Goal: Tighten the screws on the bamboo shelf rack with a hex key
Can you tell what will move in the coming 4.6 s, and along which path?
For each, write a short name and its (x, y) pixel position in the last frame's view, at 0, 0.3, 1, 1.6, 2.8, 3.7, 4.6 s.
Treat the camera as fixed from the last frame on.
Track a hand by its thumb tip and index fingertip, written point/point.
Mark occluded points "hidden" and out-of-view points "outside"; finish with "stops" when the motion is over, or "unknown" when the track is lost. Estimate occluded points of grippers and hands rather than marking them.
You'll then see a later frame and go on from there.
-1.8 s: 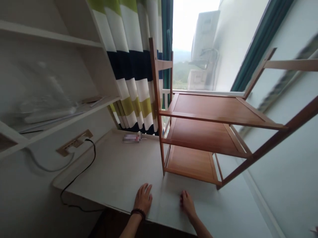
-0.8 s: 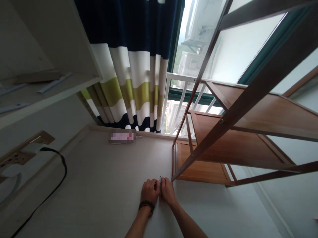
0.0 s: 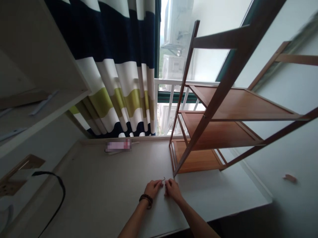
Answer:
small metal hex key: (163, 180) (157, 170) (161, 149) (166, 142) stops
left hand: (161, 182)/(164, 183) (154, 172)/(157, 171) (161, 146)/(159, 149) (165, 143)/(166, 143) (167, 140)/(166, 142) stops
right hand: (166, 180)/(164, 186) (179, 179)/(180, 183) (170, 145)/(172, 140) stops

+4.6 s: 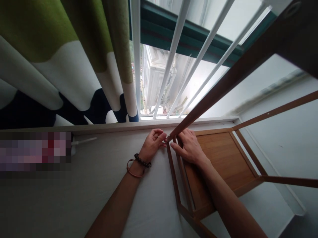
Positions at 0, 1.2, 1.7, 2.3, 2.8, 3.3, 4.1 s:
left hand: (166, 134)/(163, 133) (157, 137)/(168, 134) (158, 135)/(158, 140) (160, 138)/(162, 128) (157, 135)/(165, 130) (160, 138)/(161, 138) (160, 138)/(159, 142)

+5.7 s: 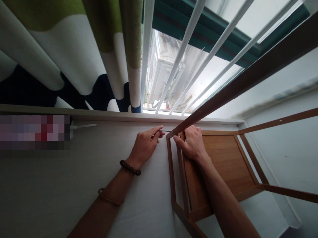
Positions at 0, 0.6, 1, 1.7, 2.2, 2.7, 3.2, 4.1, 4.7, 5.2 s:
left hand: (162, 132)/(164, 126) (163, 134)/(165, 128) (161, 130)/(162, 126) (162, 130)/(162, 129) (163, 133)/(165, 128) (160, 132)/(162, 132) (162, 134)/(162, 128) (162, 138)/(161, 138) (159, 131)/(158, 129) (160, 132)/(160, 126)

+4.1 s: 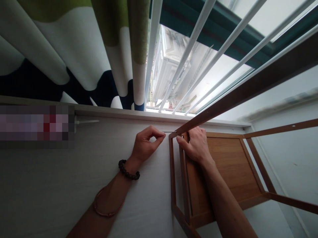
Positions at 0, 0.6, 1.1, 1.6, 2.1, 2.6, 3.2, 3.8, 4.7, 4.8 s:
left hand: (165, 138)/(163, 138) (162, 130)/(161, 128) (163, 131)/(163, 126) (163, 133)/(164, 127) (164, 138)/(169, 142) (162, 126)/(173, 128) (167, 135)/(171, 130) (165, 131)/(174, 129) (162, 134)/(164, 131) (163, 134)/(163, 130)

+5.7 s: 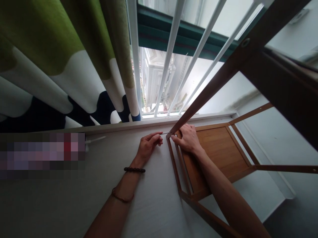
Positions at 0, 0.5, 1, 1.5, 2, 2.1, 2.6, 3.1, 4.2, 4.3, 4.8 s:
left hand: (159, 135)/(163, 133) (160, 134)/(162, 135) (160, 137)/(163, 132) (160, 136)/(157, 133) (158, 135)/(160, 133) (157, 134)/(160, 132) (160, 137)/(160, 133) (162, 137)/(164, 135) (171, 134)/(169, 135) stops

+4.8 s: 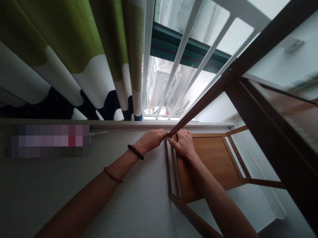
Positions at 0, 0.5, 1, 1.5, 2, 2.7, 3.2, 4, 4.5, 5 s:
small metal hex key: (168, 134) (158, 146) (162, 158) (169, 201) (175, 206) (175, 204) (176, 206) (175, 203) (175, 204) (171, 207)
left hand: (167, 137)/(167, 138) (160, 148)/(162, 148) (162, 161)/(165, 159) (171, 206)/(173, 205) (175, 208)/(175, 204) (177, 206)/(176, 204) (174, 208)/(177, 204) (174, 207)/(172, 201) (176, 208)/(175, 202) (166, 216)/(171, 201)
right hand: (169, 138)/(173, 136) (169, 138)/(173, 137) (181, 154)/(184, 141) (182, 171)/(183, 157) (184, 178)/(185, 161) (180, 174)/(184, 161) (189, 205)/(181, 191) unknown

